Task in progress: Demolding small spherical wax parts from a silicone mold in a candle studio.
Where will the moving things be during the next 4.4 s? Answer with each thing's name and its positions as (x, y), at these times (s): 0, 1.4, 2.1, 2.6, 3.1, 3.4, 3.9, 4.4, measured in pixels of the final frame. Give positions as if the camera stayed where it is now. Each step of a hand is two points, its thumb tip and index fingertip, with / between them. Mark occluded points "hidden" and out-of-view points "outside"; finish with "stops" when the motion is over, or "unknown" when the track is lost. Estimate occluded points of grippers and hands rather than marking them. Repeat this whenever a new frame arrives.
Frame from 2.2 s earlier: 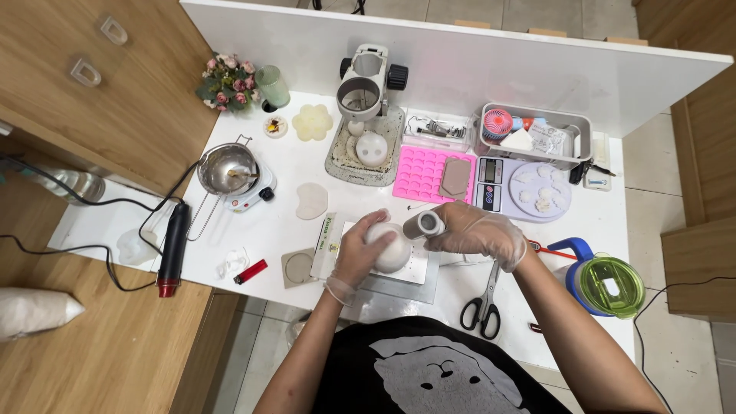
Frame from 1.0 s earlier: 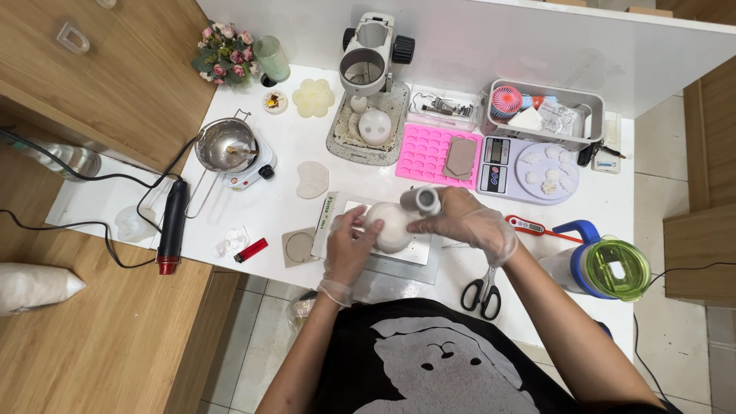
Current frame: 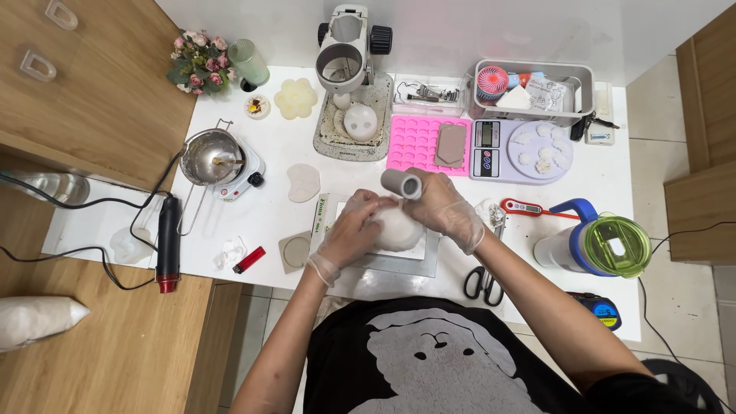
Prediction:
gray handheld air blower: (401, 184) (429, 209) (425, 208) (423, 205) (369, 180) (344, 122) (327, 21) (338, 26)
left hand: (376, 226)/(394, 204) (408, 250)/(402, 212) (407, 250)/(401, 206) (405, 240)/(393, 201) (389, 198)/(382, 171) (360, 138)/(350, 121) (352, 41)/(330, 45) (372, 48)/(335, 41)
right hand: (400, 201)/(400, 184) (444, 230)/(424, 213) (439, 229)/(420, 212) (435, 230)/(412, 207) (386, 209)/(384, 169) (379, 151)/(380, 113) (412, 144)/(424, 124) (410, 164)/(418, 148)

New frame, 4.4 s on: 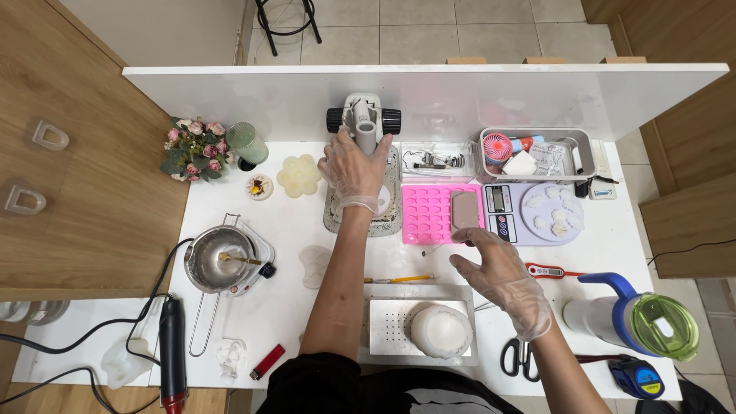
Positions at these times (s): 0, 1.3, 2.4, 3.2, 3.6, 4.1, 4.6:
round translucent silicone mold with white wax: (439, 330) (441, 331) (474, 308) (483, 307) (476, 306) (491, 338) (520, 362)
gray handheld air blower: (365, 130) (370, 159) stops
left hand: (391, 138)/(349, 132) (432, 315)/(430, 304) (472, 315)/(428, 254) (474, 299)/(438, 227) (449, 271)/(440, 237) (460, 301)/(452, 272) (492, 350)/(466, 303)
right hand: (453, 259)/(457, 238) (454, 317)/(444, 315) (494, 304)/(494, 291) (494, 307)/(500, 287) (495, 294)/(501, 279) (524, 300)/(528, 287) (549, 316)/(600, 328)

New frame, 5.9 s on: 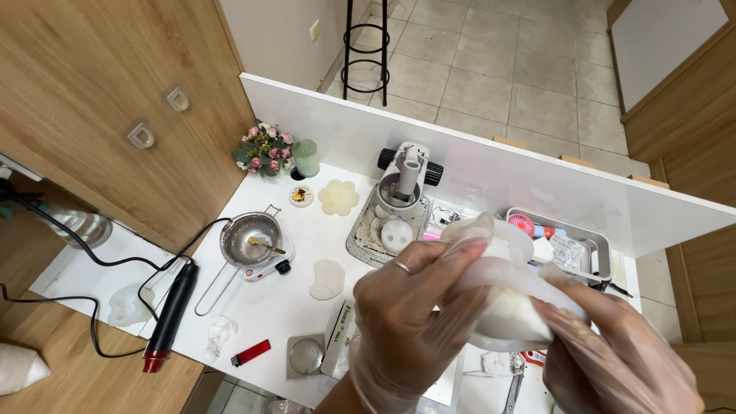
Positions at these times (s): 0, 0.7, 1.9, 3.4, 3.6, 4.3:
round translucent silicone mold with white wax: (500, 285) (506, 288) (516, 293) (443, 306) (443, 307) (431, 313)
left hand: (489, 280)/(474, 233) (494, 281)/(482, 233) (482, 292)/(465, 254) (457, 322)/(439, 252) (435, 304)/(416, 250) (426, 301)/(425, 272)
right hand: (546, 340)/(540, 293) (549, 335)/(553, 295) (562, 326)/(583, 294) (473, 301)/(485, 293) (475, 299)/(490, 294) (437, 317)/(442, 281)

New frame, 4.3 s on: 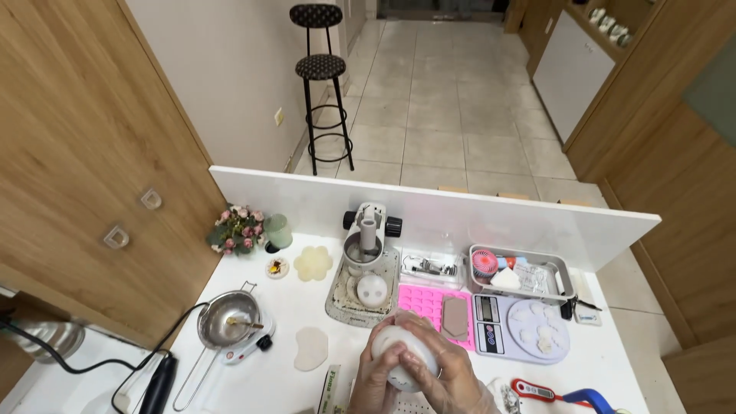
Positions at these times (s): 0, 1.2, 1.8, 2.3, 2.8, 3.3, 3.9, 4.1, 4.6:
round translucent silicone mold with white wax: (404, 355) (407, 349) (427, 344) (424, 344) (405, 339) (412, 344) (418, 366) (419, 364) (425, 358)
left hand: (397, 344)/(396, 316) (406, 342)/(394, 314) (443, 389)/(406, 315) (442, 384)/(406, 310) (369, 326)/(411, 316) (430, 388)/(389, 305) (435, 379)/(382, 329) (440, 379)/(383, 321) (446, 376)/(385, 316)
right hand: (406, 357)/(405, 321) (417, 333)/(403, 311) (454, 306)/(421, 303) (445, 313)/(419, 307) (440, 323)/(420, 302) (433, 389)/(428, 344) (447, 413)/(441, 401) outside/(441, 406) outside/(433, 395)

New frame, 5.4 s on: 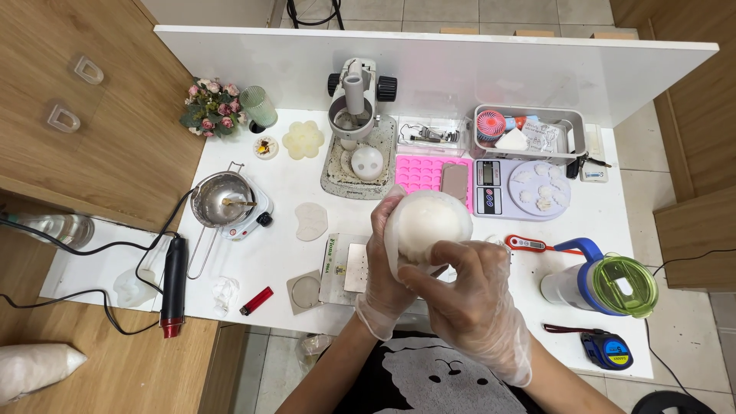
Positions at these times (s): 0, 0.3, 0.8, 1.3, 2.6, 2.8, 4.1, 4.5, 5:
round translucent silicone mold with white wax: (428, 232) (430, 260) (417, 264) (421, 258) (418, 231) (421, 230) (422, 240) (420, 243) (431, 258)
left hand: (453, 257)/(398, 196) (442, 295)/(428, 224) (405, 298)/(416, 230) (412, 292)/(411, 222) (426, 264)/(399, 198) (426, 261)/(399, 197) (410, 250)/(406, 200) (417, 249)/(410, 201) (431, 274)/(430, 219)
right hand: (437, 286)/(404, 270) (435, 289)/(427, 274) (448, 282)/(419, 254) (456, 262)/(425, 233) (462, 233)/(433, 192) (467, 227)/(437, 187) (493, 228)/(459, 188) (455, 251)/(450, 212) (461, 245)/(449, 226)

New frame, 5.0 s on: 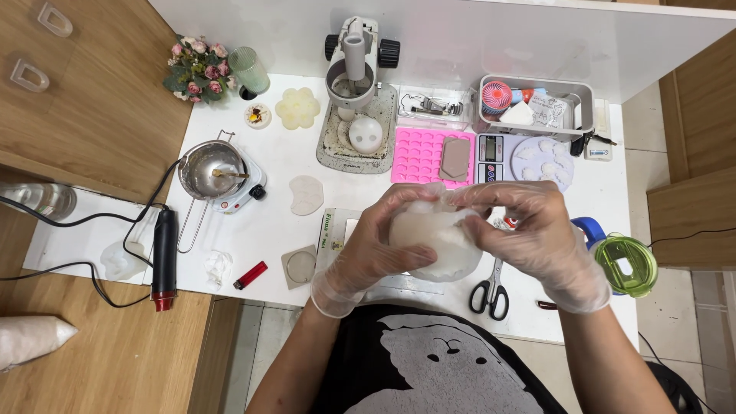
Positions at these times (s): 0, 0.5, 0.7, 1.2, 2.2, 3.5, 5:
round translucent silicone mold with white wax: (435, 240) (440, 242) (449, 250) (431, 232) (425, 227) (395, 237) (395, 243)
left hand: (434, 258)/(435, 199) (445, 266)/(446, 206) (452, 262)/(454, 212) (429, 249)/(425, 193) (426, 242)/(405, 183) (390, 223)/(395, 212) (287, 293)/(298, 281)
right hand: (466, 228)/(455, 207) (476, 206)/(470, 198) (482, 203)/(472, 196) (478, 203)/(461, 192) (432, 247)/(422, 203) (399, 223)/(396, 215) (524, 218)/(536, 242)

